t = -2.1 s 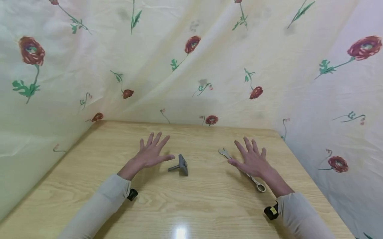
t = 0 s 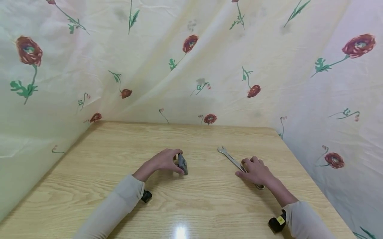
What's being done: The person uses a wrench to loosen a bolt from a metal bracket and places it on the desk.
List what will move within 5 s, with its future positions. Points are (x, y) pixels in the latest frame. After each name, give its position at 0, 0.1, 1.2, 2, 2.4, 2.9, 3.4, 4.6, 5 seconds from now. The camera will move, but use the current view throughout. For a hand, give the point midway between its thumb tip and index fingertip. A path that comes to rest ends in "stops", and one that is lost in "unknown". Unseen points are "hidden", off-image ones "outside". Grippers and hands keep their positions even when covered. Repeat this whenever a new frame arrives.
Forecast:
silver combination wrench: (239, 167) (240, 167) (239, 166) (240, 165) (241, 164) (237, 159) (230, 150) (216, 145) (215, 143)
gray metal bracket: (183, 164) (183, 164) (183, 164) (182, 162) (183, 162) (182, 155) (183, 148) (186, 137) (186, 136)
silver hex bolt: (184, 163) (184, 163) (185, 162) (184, 161) (185, 161) (184, 153) (186, 145) (189, 135) (190, 134)
left hand: (189, 163) (189, 163) (190, 163) (190, 164) (191, 163) (190, 156) (190, 148) (193, 138) (193, 136)
right hand: (245, 168) (245, 168) (248, 170) (250, 169) (250, 168) (248, 161) (240, 154) (231, 150) (230, 149)

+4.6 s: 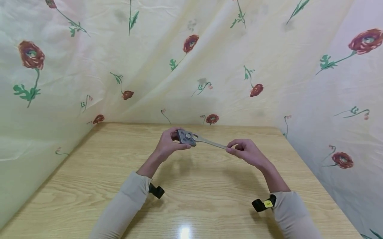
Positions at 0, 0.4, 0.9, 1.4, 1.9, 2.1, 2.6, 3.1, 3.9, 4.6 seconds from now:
silver combination wrench: (218, 145) (217, 144) (217, 145) (217, 146) (219, 143) (218, 142) (215, 139) (216, 136) (225, 138) (226, 140)
gray metal bracket: (187, 137) (187, 137) (189, 137) (190, 140) (193, 143) (194, 144) (196, 146) (194, 143) (193, 142) (191, 139)
silver hex bolt: (188, 136) (189, 135) (191, 136) (192, 138) (194, 141) (196, 142) (198, 145) (196, 141) (194, 140) (192, 137)
left hand: (194, 139) (194, 137) (196, 138) (197, 140) (200, 144) (200, 144) (202, 146) (200, 143) (200, 143) (198, 139)
right hand: (233, 150) (232, 149) (231, 149) (229, 150) (232, 146) (231, 144) (229, 138) (229, 136) (240, 139) (241, 145)

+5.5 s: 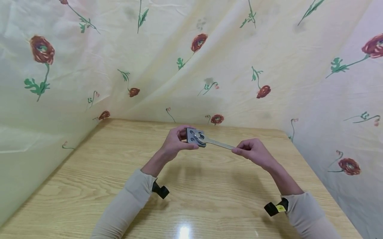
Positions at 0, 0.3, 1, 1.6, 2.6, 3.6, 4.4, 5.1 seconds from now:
silver combination wrench: (225, 145) (225, 145) (224, 146) (224, 147) (222, 147) (225, 141) (221, 135) (224, 133)
silver hex bolt: (197, 135) (197, 135) (196, 134) (196, 134) (197, 137) (202, 141) stops
left hand: (202, 138) (203, 138) (203, 136) (202, 136) (203, 138) (207, 143) stops
right hand: (240, 152) (240, 153) (239, 154) (237, 156) (235, 153) (238, 143) (234, 133) (238, 130)

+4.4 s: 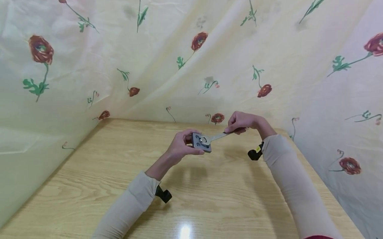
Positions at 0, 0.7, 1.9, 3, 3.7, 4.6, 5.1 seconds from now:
silver combination wrench: (222, 135) (225, 132) (247, 149) (247, 158) (251, 159) stops
right hand: (235, 133) (239, 130) (262, 152) (258, 161) (261, 162) stops

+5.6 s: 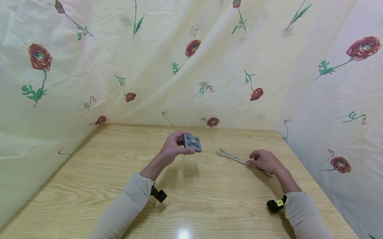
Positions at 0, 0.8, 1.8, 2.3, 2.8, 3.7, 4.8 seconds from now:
silver hex bolt: (194, 141) (195, 142) hidden hidden (201, 144) (201, 145) hidden
right hand: (254, 160) (216, 142) (204, 148) (203, 148) (203, 147) (205, 144) (203, 148)

